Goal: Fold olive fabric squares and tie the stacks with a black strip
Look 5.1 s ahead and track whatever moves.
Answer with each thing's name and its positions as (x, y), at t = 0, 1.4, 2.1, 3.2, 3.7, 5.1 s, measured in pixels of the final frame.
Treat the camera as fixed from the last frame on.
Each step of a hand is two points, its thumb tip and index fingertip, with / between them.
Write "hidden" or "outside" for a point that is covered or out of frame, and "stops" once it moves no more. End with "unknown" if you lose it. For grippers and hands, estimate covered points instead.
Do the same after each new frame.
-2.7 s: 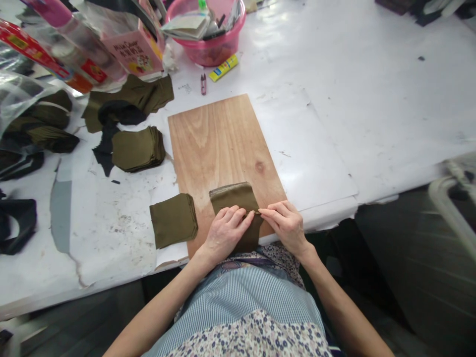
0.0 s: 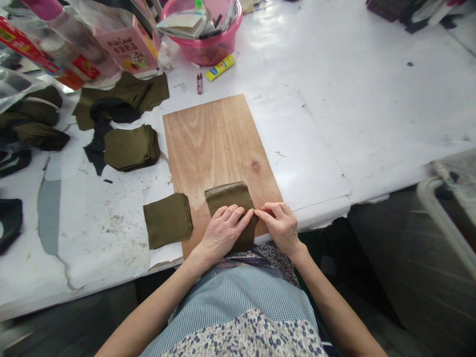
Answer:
left hand: (242, 223)/(251, 211) (244, 224)/(253, 213) (242, 224)/(249, 214) (218, 220)/(224, 208) stops
right hand: (263, 215)/(254, 211) (263, 214)/(255, 210) (262, 215)/(253, 213) (257, 214)/(246, 212) (242, 215)/(234, 213) (237, 215)/(236, 208)

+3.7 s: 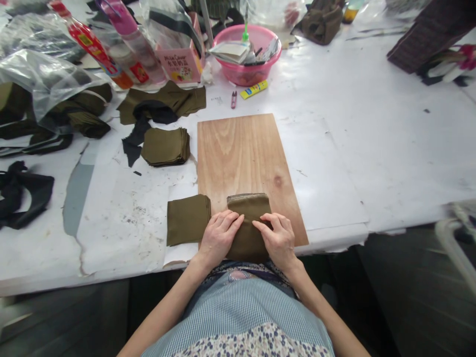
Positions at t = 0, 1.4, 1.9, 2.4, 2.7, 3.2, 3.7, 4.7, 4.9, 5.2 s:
olive fabric square: (247, 240) (247, 241) (247, 244) (249, 249) stops
left hand: (237, 227)/(243, 217) (237, 225)/(244, 217) (239, 228)/(245, 222) (243, 232)/(247, 228) (242, 231)/(245, 227) (244, 232)/(246, 227) (244, 234)/(247, 233) (244, 234)/(242, 236) stops
right hand: (261, 226)/(253, 223) (256, 225)/(256, 218) (253, 227)/(252, 228) (253, 232)/(252, 229) (249, 233)/(246, 228) (249, 233)/(245, 228) (248, 235)/(243, 234) (249, 236)/(243, 236) stops

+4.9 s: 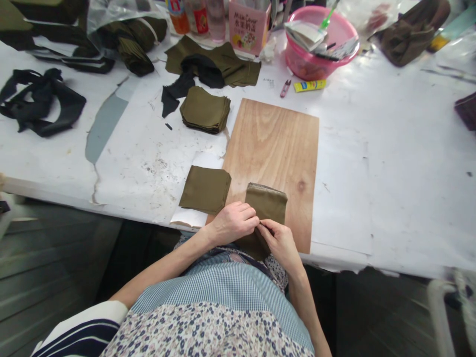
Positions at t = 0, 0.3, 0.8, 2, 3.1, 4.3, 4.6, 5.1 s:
left hand: (256, 223)/(251, 224) (257, 224)/(251, 224) (254, 217)/(259, 215) (257, 221)/(256, 222) (257, 217)/(255, 217) stops
right hand: (259, 225)/(252, 225) (259, 224)/(253, 227) (259, 225)/(255, 229) (260, 224)/(255, 225) (264, 221)/(259, 223) (269, 219)/(264, 219) stops

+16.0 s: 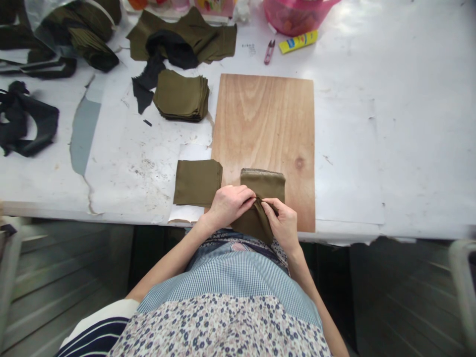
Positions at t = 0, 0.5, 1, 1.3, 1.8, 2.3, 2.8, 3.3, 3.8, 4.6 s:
olive fabric square: (252, 220) (252, 220) (252, 220) (252, 220) (252, 219) (252, 218) (254, 216) (257, 220) (258, 217) (201, 179)
right hand: (264, 204)/(260, 202) (264, 204)/(260, 203) (265, 204)/(260, 203) (265, 204)/(260, 202) (265, 204)/(260, 202) (265, 204)/(259, 202) (264, 205)/(258, 203) (277, 215)/(273, 204) (283, 197)/(278, 195) (281, 196)/(279, 192)

